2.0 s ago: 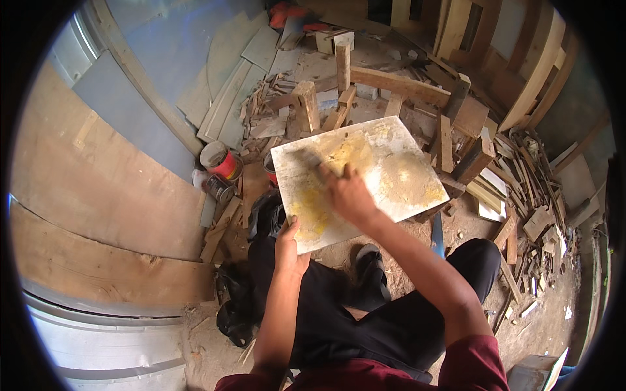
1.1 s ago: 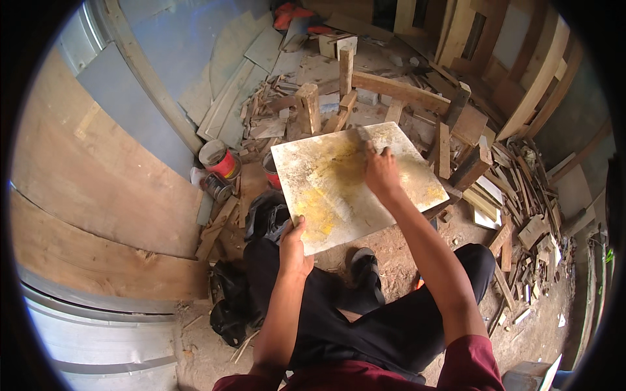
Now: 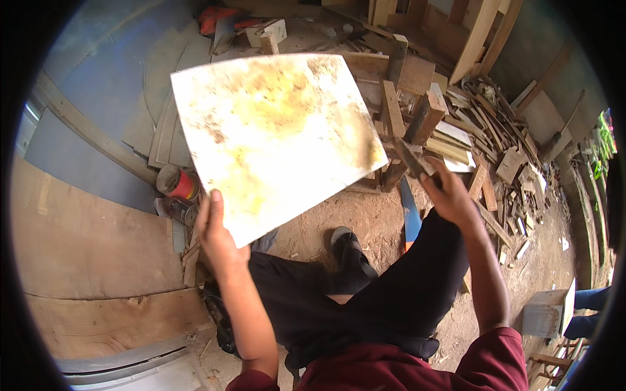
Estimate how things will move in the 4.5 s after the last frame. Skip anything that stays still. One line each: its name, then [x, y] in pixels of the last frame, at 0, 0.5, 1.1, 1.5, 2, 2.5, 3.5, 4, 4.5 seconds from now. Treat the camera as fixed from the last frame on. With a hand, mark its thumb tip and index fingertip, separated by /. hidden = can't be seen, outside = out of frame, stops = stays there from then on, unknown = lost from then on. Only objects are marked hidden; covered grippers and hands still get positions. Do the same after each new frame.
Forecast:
plywood board with one stained white face: [274, 137] [370, 166] [367, 191] [380, 197] [431, 207] [518, 195] [476, 293] [471, 291] [471, 291]
flat metal scraper blade: [412, 160] hidden hidden hidden hidden hidden hidden hidden [318, 206]
left hand: [214, 191]/[224, 176] [238, 225]/[229, 216] [285, 194]/[279, 182] [298, 177]/[288, 178] [322, 160]/[320, 144] [382, 118]/[377, 105] [391, 139]/[380, 142] [289, 117]/[288, 128] [272, 172]/[243, 160]
right hand: [424, 179]/[424, 164] [419, 186]/[439, 139] [394, 202]/[398, 200] [387, 202]/[388, 194] [418, 174]/[415, 158] [529, 222]/[531, 208] [440, 293]/[437, 300] [432, 202]/[442, 200] [382, 184]/[401, 162]

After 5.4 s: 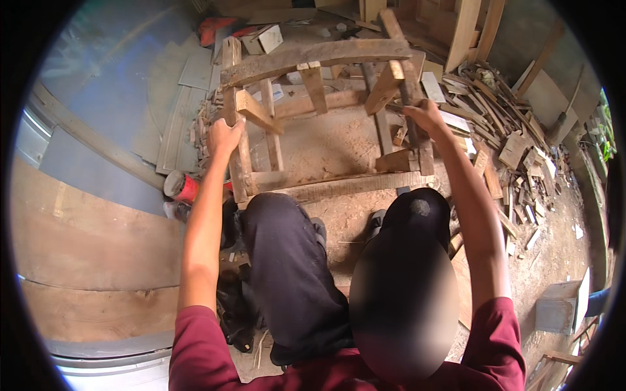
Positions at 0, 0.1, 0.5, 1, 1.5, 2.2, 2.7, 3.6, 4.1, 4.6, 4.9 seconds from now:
plywood board with one stained white face: [462, 279] [462, 279] [462, 279] [462, 279] [462, 279] [462, 279] [462, 279] [462, 279] [462, 279] [462, 279] [475, 271]
wooden chair frame with curved slats: [323, 117] [332, 114] [319, 125] [316, 139] [323, 132] [313, 120] [307, 96] [306, 80] [309, 84] stops
left hand: [245, 122]/[230, 127] [253, 114]/[239, 120] [258, 123]/[241, 121] [253, 137]/[244, 133] [293, 180]/[282, 153] [251, 98]/[234, 74] [247, 50]/[229, 37] [276, 109]/[270, 83] [265, 69]/[258, 49] [322, 162]/[323, 157] [323, 159]/[323, 155]
right hand: [401, 113]/[409, 110] [405, 106]/[417, 98] [375, 198]/[384, 190] [303, 239]/[298, 224] [369, 159]/[365, 123] [353, 72]/[349, 40] [331, 159]/[328, 129] [333, 95]/[328, 69] [430, 196]/[437, 200] [424, 247]/[435, 244] [445, 264]/[467, 263]

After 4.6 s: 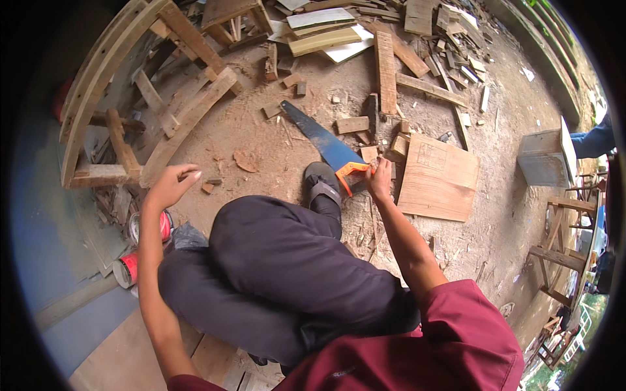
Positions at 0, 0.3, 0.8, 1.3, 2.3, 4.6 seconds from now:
plywood board with one stained white face: [439, 178] [440, 178] [444, 103] [144, 287] [194, 259] [75, 106]
left hand: [196, 174]/[197, 164] [194, 172]/[193, 164] [192, 115]/[194, 105] [127, 230]/[150, 214] [207, 283]/[209, 278] [87, 183]/[93, 185]
right hand: [370, 168]/[380, 158] [403, 171]/[427, 159] [447, 131]/[446, 107] [207, 195]/[177, 207] [242, 201]/[258, 190] [123, 72]/[135, 67]

